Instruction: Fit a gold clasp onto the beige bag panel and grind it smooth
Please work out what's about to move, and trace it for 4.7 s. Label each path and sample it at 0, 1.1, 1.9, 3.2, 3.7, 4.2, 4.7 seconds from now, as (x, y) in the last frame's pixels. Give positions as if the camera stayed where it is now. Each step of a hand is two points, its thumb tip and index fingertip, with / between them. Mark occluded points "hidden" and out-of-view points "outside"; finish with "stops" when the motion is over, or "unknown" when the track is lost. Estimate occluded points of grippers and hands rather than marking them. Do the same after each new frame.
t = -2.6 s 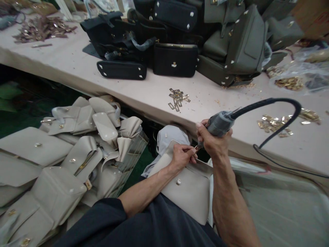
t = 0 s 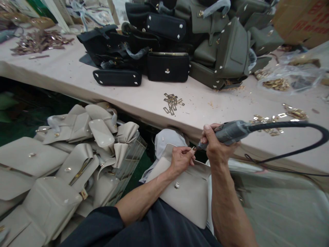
grey corded rotary tool: (225, 134) (214, 123) (220, 144) (249, 150) (256, 152) (253, 152) (252, 152)
left hand: (197, 150)/(196, 156) (196, 154)/(195, 155) (194, 153)/(194, 155) (195, 150)/(195, 150) stops
right hand: (207, 124)/(209, 129) (199, 120)/(201, 124) (197, 144)/(201, 144) (237, 139)/(235, 142) (248, 140)/(244, 145) (244, 141)/(241, 144) (242, 140)/(239, 144)

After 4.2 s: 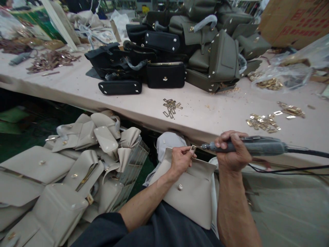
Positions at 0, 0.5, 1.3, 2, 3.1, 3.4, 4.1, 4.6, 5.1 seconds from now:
grey corded rotary tool: (245, 146) (244, 146) (239, 147) (231, 132) (241, 139) (238, 140) (232, 141) (210, 136) (265, 139)
left hand: (195, 150)/(196, 149) (195, 150)/(196, 150) (195, 148)/(195, 154) (197, 148)/(196, 153) (195, 150)/(195, 153) (195, 149)/(195, 154) (195, 150)/(195, 155) (196, 152)/(196, 159) (196, 153)/(196, 157)
right hand: (235, 136)/(234, 140) (233, 136)/(232, 140) (230, 137)/(229, 141) (263, 133)/(241, 120) (250, 136)/(234, 126) (237, 136)/(231, 126) (220, 136)/(222, 128) (189, 143)/(193, 136) (240, 134)/(239, 127)

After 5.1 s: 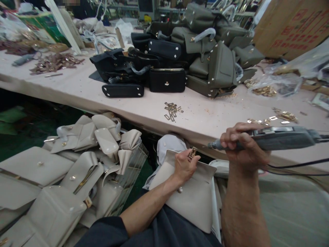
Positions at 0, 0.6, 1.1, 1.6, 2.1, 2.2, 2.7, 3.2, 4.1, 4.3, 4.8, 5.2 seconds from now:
grey corded rotary tool: (262, 140) (258, 146) (260, 142) (261, 138) (259, 130) (261, 124) (253, 116) (249, 113) (245, 110) stops
gold clasp: (193, 152) (196, 153) (196, 153) (196, 151) (195, 149) (196, 146) (195, 147) (195, 145) (196, 144) (197, 144) (197, 144) (200, 146)
beige bag panel: (188, 192) (190, 192) (190, 191) (190, 189) (189, 187) (190, 183) (189, 179) (188, 183) (192, 165) (193, 165) stops
left hand: (197, 155)/(197, 159) (197, 156)/(198, 158) (197, 155)/(198, 155) (198, 155)/(196, 158) (196, 152)/(195, 157) (195, 150)/(195, 157) (199, 147)/(198, 152) (195, 148)/(195, 149) (200, 143)/(197, 151) (200, 144)/(198, 151) (201, 145)/(198, 152) (203, 145)/(201, 152)
right hand: (240, 136)/(239, 129) (244, 141)/(242, 136) unknown

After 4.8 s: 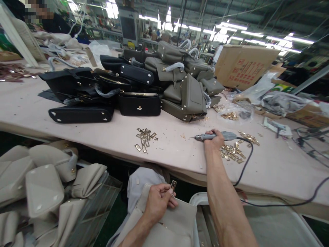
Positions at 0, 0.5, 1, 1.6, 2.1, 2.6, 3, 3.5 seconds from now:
grey corded rotary tool: (216, 137) (217, 137) (218, 137) (221, 139) (220, 188) (207, 196) (198, 195) (192, 188)
gold clasp: (173, 185) (177, 187) (176, 187) (174, 185) (172, 188) (171, 188) (171, 188) (170, 191)
beige bag panel: (168, 224) (170, 225) (169, 226) (166, 228) outside outside outside outside
left hand: (177, 188)/(175, 194) (179, 189)/(178, 195) (178, 189)/(177, 195) (177, 186)/(176, 193) (174, 192)/(174, 191) (172, 193)/(173, 191) stops
right hand: (214, 130)/(217, 132) (215, 130)/(218, 133) (217, 130)/(219, 133) (220, 131)/(222, 134) (212, 178)/(213, 175) (193, 185)/(195, 181) (182, 185)/(185, 181) (174, 181)/(179, 180)

